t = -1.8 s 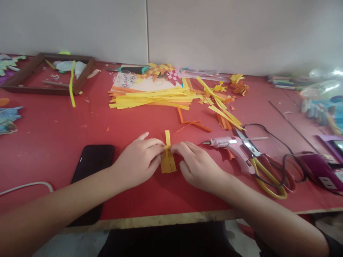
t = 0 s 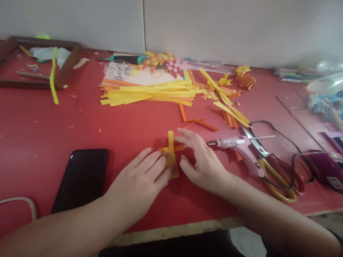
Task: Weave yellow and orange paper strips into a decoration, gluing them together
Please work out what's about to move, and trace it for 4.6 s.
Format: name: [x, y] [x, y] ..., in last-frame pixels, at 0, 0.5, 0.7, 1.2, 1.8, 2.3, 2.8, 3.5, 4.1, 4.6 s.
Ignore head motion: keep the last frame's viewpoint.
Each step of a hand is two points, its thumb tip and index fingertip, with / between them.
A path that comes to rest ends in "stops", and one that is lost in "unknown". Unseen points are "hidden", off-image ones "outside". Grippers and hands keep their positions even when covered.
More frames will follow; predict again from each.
folded orange paper strip: [175, 148] [170, 149] [170, 150] [172, 149] [171, 150] [174, 149] [169, 149] [170, 150] [184, 130] [186, 137]
left hand: [159, 177]/[170, 168] [161, 174]/[170, 168] [165, 175]/[169, 164] [171, 180]/[164, 166] [162, 168]/[166, 163] [162, 167]/[170, 152] [169, 173]/[169, 160] [169, 175]/[169, 159] [169, 176]/[169, 157] [159, 169]/[165, 163]
right hand: [187, 155]/[177, 132] [189, 157]/[173, 147] [180, 157]/[173, 152] [175, 163]/[171, 162] [172, 160]/[168, 150] [187, 158]/[175, 152] [184, 157]/[174, 153] [180, 153]/[172, 150] [195, 135]/[186, 137] [183, 165]/[177, 166]

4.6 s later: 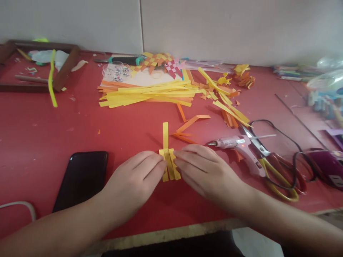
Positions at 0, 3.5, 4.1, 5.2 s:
pink hot glue gun: [242, 147] [231, 173] [222, 174] [235, 154]
left hand: [159, 170]/[165, 164] [167, 147]/[159, 136] [167, 153]/[161, 143] [166, 150]/[158, 144]
right hand: [183, 167]/[177, 167] [217, 165]/[211, 160] [215, 162]/[210, 165] [221, 161]/[217, 167]

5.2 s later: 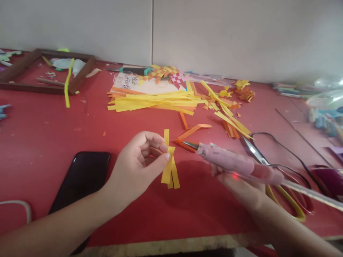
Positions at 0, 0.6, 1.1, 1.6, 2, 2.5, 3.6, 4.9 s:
folded yellow paper strips: [169, 166] [169, 164] [171, 167] [170, 171] [170, 170] [171, 173] [170, 174] [169, 168]
pink hot glue gun: [236, 163] [226, 153] [226, 154] [220, 157] [230, 155] [225, 174] [226, 189] hidden
left hand: [168, 154]/[161, 148] [169, 152]/[160, 146] [172, 154]/[164, 149] [172, 155]/[165, 150] [172, 156]/[161, 153] [174, 159]/[164, 151] [174, 159]/[163, 150] [171, 154]/[162, 147]
right hand: [222, 170]/[218, 176] [223, 176]/[228, 175] [219, 178]/[216, 175] [213, 176]/[207, 175] [216, 172]/[213, 172] [214, 179]/[207, 172] [218, 171]/[214, 170] unknown

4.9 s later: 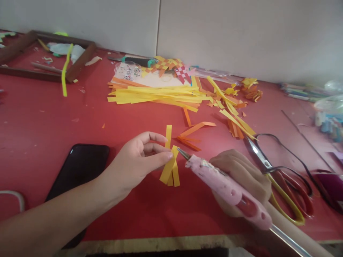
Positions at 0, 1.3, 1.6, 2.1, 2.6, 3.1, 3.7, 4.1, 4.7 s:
folded yellow paper strips: [170, 165] [168, 166] [168, 165] [168, 161] [168, 162] [172, 167] [175, 172] [175, 173] [177, 176]
folded orange paper strip: [188, 143] [188, 143] [188, 143] [188, 143] [186, 140] [187, 158] [185, 159] stops
pink hot glue gun: hidden [224, 186] [225, 182] [244, 153] [247, 152] stops
left hand: [173, 152]/[163, 143] [174, 151]/[165, 139] [172, 149]/[163, 138] [170, 147]/[162, 137] [168, 148]/[161, 137] [174, 155]/[168, 145] [176, 161]/[175, 149] [175, 163]/[175, 150] [177, 165]/[176, 151]

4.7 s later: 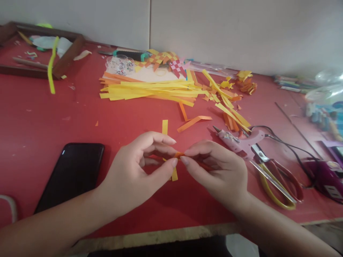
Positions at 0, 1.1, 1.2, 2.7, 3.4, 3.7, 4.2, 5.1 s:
folded yellow paper strips: [174, 170] [173, 170] [173, 171] [174, 171] [171, 169] [172, 169] [172, 171] [169, 159]
folded orange paper strip: [181, 155] [181, 156] [181, 156] [197, 170] [194, 163] [193, 159] [189, 164] [187, 145]
left hand: [174, 160]/[172, 145] [174, 159]/[172, 147] [175, 159]/[172, 146] [172, 164]/[154, 167] [174, 155]/[167, 148] [175, 155]/[171, 144] [179, 162]/[178, 160] [164, 141]/[160, 143]
right hand: [185, 158]/[188, 159] [185, 158]/[188, 160] [185, 160]/[188, 160] [184, 170]/[185, 172] [183, 163]/[186, 162] [187, 157]/[189, 160] [188, 162]/[188, 166] [177, 151]/[174, 146]

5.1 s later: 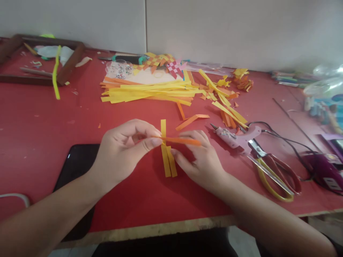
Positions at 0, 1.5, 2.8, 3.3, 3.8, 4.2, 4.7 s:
folded yellow paper strips: [168, 156] [176, 162] [178, 165] [179, 162] [175, 164] [174, 153] [174, 152]
folded orange paper strip: [181, 141] [177, 165] [176, 167] [181, 165] [187, 158] [187, 155] [185, 153]
left hand: [162, 139]/[158, 141] [175, 166]/[173, 167] [171, 168]/[171, 171] [176, 168]/[165, 160] [176, 159]/[167, 150] [176, 155]/[164, 148] [175, 154]/[164, 146]
right hand: [175, 149]/[173, 144] [182, 156]/[187, 155] [185, 169]/[183, 168] [182, 164]/[183, 167] [178, 160]/[183, 161] [174, 160]/[179, 163] [173, 161]/[174, 156]

